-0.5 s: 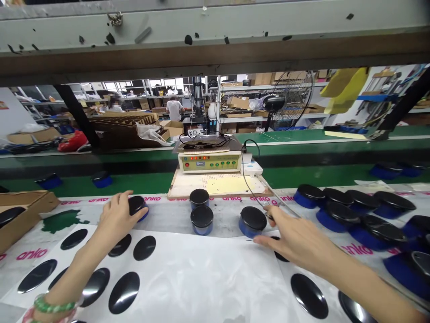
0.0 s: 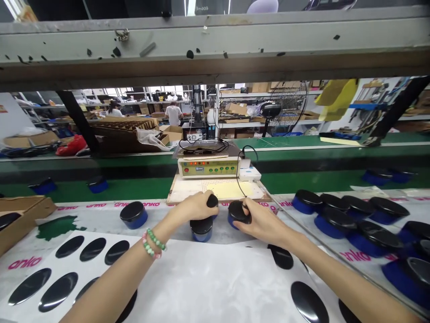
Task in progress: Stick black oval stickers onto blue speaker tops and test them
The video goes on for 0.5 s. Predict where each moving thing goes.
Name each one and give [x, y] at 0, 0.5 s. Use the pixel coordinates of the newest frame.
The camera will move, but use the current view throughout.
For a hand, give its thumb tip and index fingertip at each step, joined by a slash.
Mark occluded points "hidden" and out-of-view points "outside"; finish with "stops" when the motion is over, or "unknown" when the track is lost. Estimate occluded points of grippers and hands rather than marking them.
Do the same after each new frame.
blue speaker with black oval top: [210, 204] [223, 207]
blue speaker with black oval top: [239, 214] [256, 217]
left hand: [216, 206]/[213, 199] [215, 234]/[212, 201]
right hand: [237, 219]/[248, 214] [259, 225]/[264, 219]

